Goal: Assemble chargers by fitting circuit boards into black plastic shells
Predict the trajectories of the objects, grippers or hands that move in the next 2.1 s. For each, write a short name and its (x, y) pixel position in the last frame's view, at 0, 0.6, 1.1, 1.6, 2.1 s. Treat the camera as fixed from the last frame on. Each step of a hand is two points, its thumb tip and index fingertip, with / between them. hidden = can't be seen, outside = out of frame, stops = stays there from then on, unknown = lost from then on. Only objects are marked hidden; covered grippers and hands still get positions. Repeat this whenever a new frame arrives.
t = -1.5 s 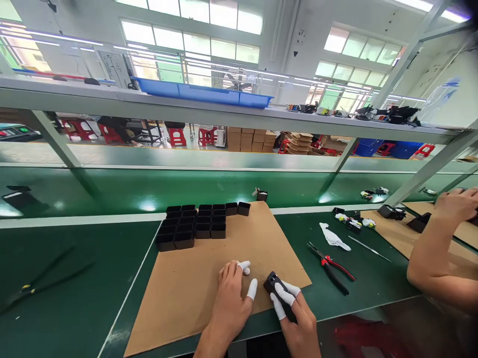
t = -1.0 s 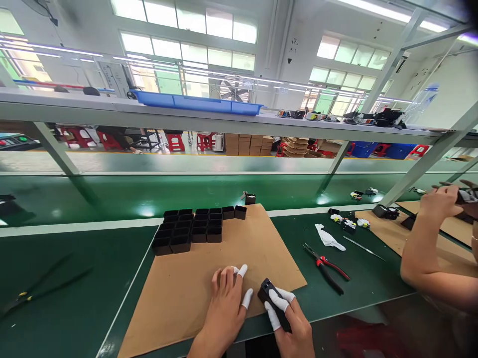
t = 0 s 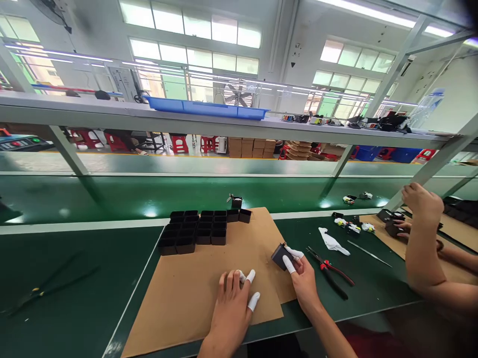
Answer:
assembled black charger: (284, 259) (266, 271) (279, 290) (276, 288) (281, 281)
left hand: (247, 292)/(252, 274) (231, 284)/(240, 276) (241, 282)/(246, 279) stops
right hand: (284, 257)/(286, 252) (263, 275)/(262, 269) (289, 294)/(275, 286) (286, 301)/(273, 289) (291, 288)/(288, 284)

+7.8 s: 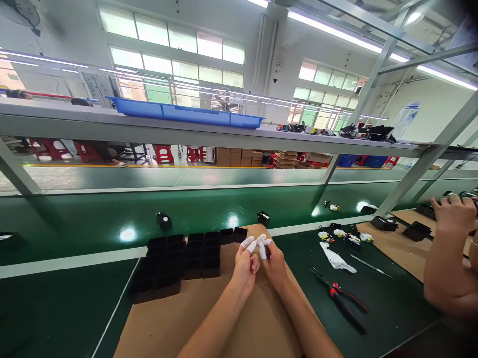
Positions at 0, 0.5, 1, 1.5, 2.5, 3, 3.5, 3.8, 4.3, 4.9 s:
left hand: (258, 249)/(252, 240) (256, 248)/(259, 238) (260, 246)/(255, 238) (259, 244)/(253, 239) (260, 239)/(255, 237) (268, 246)/(263, 243) (257, 237)/(250, 234) (261, 243)/(254, 237) (259, 242)/(252, 238) (257, 238)/(252, 239)

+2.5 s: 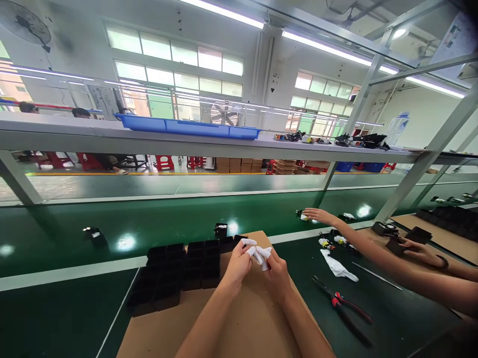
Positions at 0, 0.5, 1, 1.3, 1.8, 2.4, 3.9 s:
left hand: (260, 248)/(256, 245) (269, 254)/(263, 251) (258, 246)/(250, 242) (261, 251)/(255, 245) (259, 250)/(252, 246) (257, 246)/(252, 247) (245, 240)/(248, 249)

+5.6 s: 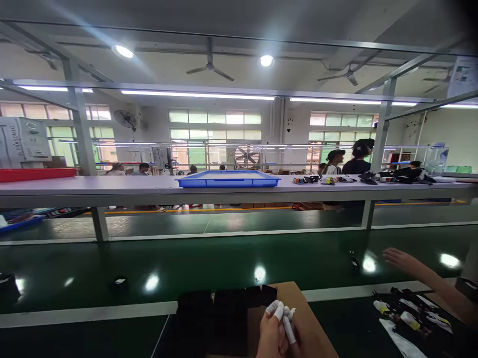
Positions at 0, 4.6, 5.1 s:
left hand: (286, 300)/(281, 308) (388, 303)/(383, 298) (395, 300)/(383, 292)

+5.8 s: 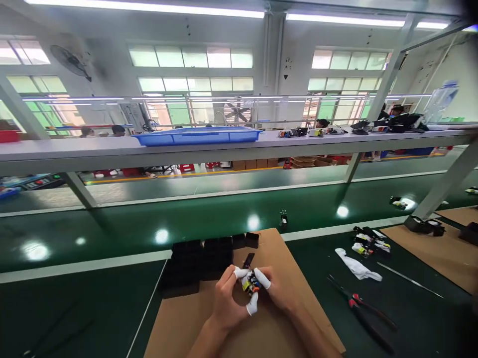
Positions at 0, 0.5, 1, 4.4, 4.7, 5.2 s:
circuit board with plug cover: (251, 280) (259, 285) (258, 266) outside outside outside
black plastic shell: hidden hidden (223, 280) outside outside outside
left hand: (249, 291)/(251, 278) (252, 302)/(250, 273) (227, 273)/(228, 272) unknown
right hand: (254, 269)/(252, 289) (256, 279)/(250, 274) (253, 271)/(257, 257) unknown

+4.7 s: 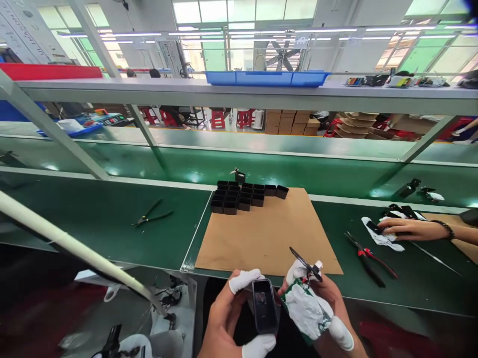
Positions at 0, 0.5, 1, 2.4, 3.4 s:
circuit board with plug cover: (307, 301) (321, 317) (320, 337) (296, 329) (293, 333)
black plastic shell: (264, 305) (268, 322) (272, 329) (268, 330) (265, 334)
left hand: (268, 353)/(251, 275) (259, 281)/(263, 285) (257, 296)/(262, 289) outside/(268, 289) outside/(266, 293)
right hand: (332, 331)/(294, 281) (322, 280)/(307, 281) (335, 347)/(316, 331) (284, 355)/(295, 324) outside/(289, 323)

